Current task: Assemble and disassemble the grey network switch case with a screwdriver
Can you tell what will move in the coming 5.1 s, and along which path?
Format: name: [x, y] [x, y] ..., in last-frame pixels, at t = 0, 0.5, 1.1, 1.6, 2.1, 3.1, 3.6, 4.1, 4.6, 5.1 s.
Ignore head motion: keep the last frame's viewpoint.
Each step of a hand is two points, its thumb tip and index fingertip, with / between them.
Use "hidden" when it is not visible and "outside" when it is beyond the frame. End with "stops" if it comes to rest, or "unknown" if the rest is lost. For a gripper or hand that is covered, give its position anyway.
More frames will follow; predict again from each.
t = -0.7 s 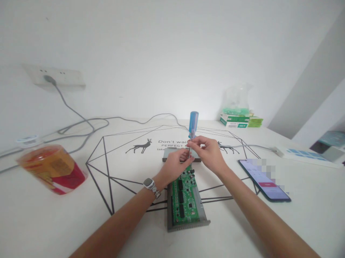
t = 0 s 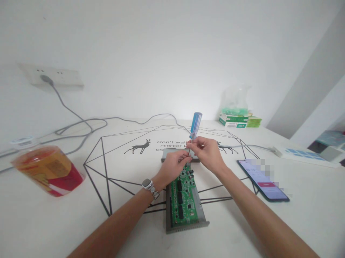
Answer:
blue-handled screwdriver: [193, 135] hidden hidden hidden hidden [211, 161] [210, 186] [205, 203] stops
grey switch base with green circuit board: [185, 199] [185, 199] [185, 199] [185, 199] [185, 199] [183, 198] [183, 198] [184, 198] [183, 185] [173, 168]
grey metal switch cover: [172, 153] [172, 153] [172, 153] [172, 153] [172, 153] [172, 153] [172, 153] [175, 154] [196, 138] [185, 160]
left hand: [191, 157]/[192, 160] [189, 157]/[192, 160] [189, 157]/[193, 159] [189, 157]/[193, 158] [188, 157]/[193, 159] [174, 171]/[169, 162] [172, 183]/[175, 162] [171, 181]/[169, 184] [174, 168]/[172, 162] [170, 152]/[165, 146]
right hand: [187, 143]/[189, 148] [191, 139]/[187, 137] [190, 138]/[196, 141] [189, 139]/[192, 138] [187, 137]/[193, 138] [208, 145]/[211, 138] [203, 168]/[204, 159] [186, 159]/[186, 159] [211, 142]/[212, 141] [202, 155]/[195, 164]

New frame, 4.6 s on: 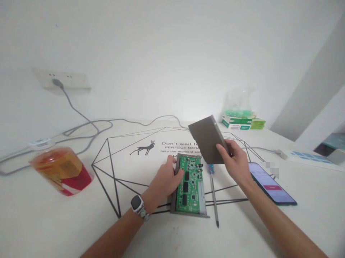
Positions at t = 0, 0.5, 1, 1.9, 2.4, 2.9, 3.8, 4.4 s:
grey switch base with green circuit board: [189, 186] [180, 169] [177, 170] [178, 170] [177, 171] [178, 171] [199, 154] [187, 163]
grey metal switch cover: [210, 140] [199, 162] [195, 166] [194, 166] [193, 167] [194, 167] [198, 152] [187, 163]
left hand: [179, 169]/[177, 164] [176, 153]/[171, 148] [176, 154]/[171, 147] [177, 153]/[171, 146] [172, 152]/[170, 146] [173, 153]/[171, 146] [170, 160]/[169, 162] [164, 165]/[165, 166]
right hand: [216, 144]/[217, 143] [208, 157]/[201, 165] [203, 160]/[198, 170] [203, 160]/[199, 170] [202, 162]/[202, 174] [203, 162]/[201, 172] [204, 165]/[205, 153] [203, 174]/[193, 159]

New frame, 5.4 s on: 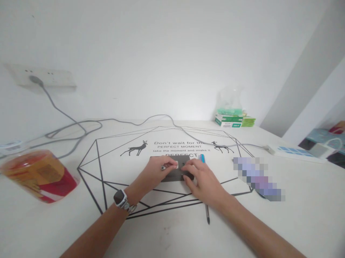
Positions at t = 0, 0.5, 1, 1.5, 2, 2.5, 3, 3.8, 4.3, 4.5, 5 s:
blue-handled screwdriver: [206, 201] [204, 179] [207, 154] [223, 154] [223, 155] [224, 155] [223, 156] [226, 155] [227, 155] [226, 155] [225, 153]
left hand: [176, 165]/[177, 166] [177, 162]/[173, 169] [176, 159]/[173, 171] [178, 161]/[174, 172] [178, 161]/[174, 172] [178, 161]/[175, 173] [178, 161]/[175, 172] [183, 170]/[181, 168] [181, 167]/[181, 170] [182, 167]/[182, 170] [182, 169]/[182, 173]
right hand: [187, 175]/[181, 171] [200, 180]/[207, 184] [201, 159]/[202, 162] [200, 159]/[202, 159] stops

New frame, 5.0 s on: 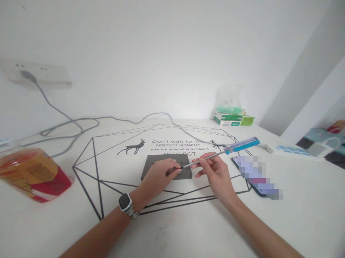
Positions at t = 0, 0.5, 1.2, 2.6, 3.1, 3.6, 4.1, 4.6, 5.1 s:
blue-handled screwdriver: [223, 152] [216, 141] [184, 136] [187, 133] stops
left hand: [180, 169]/[180, 172] [181, 169]/[179, 173] [180, 169]/[181, 172] [184, 163]/[181, 161] [185, 160]/[184, 163] [183, 161]/[185, 162] [185, 159]/[187, 161] [184, 161]/[189, 162] [185, 158]/[184, 160]
right hand: [199, 156]/[202, 158] [191, 152]/[194, 154] [176, 154]/[184, 163] [180, 149]/[187, 157] [180, 149]/[181, 152] [182, 148]/[181, 151] [179, 149]/[182, 153] [181, 144]/[179, 146] [177, 144]/[185, 152]

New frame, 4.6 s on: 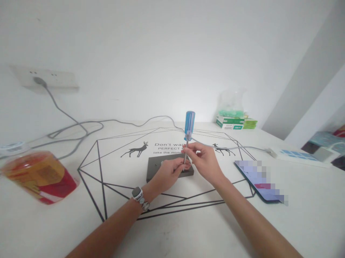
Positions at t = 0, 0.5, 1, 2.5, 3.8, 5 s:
right hand: [184, 148]/[182, 150] [181, 148]/[188, 155] [185, 150]/[180, 150] [184, 154]/[183, 155] [184, 155]/[185, 159] [184, 156]/[183, 156]

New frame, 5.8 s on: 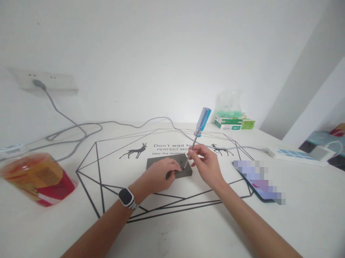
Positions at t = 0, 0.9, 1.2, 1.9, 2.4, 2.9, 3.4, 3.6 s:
blue-handled screwdriver: [197, 136] [196, 155] [196, 154] [202, 151] [205, 150] [204, 150] [204, 149] [206, 148]
grey switch base with green circuit board: [169, 168] [168, 168] [169, 168] [169, 167] [168, 174] [173, 183] [173, 191] [173, 193]
grey metal switch cover: [169, 172] [168, 172] [169, 172] [169, 171] [169, 177] [173, 187] [173, 194] [173, 197]
left hand: [171, 173]/[182, 173] [174, 176]/[181, 179] [173, 177]/[183, 177] [174, 177]/[178, 158] [175, 168]/[160, 154] [179, 168]/[179, 158] [183, 177]/[181, 163] [183, 180]/[183, 167]
right hand: [189, 150]/[189, 152] [190, 159]/[192, 155] [191, 158]/[193, 154] [196, 154]/[199, 149] [198, 152]/[202, 147] stops

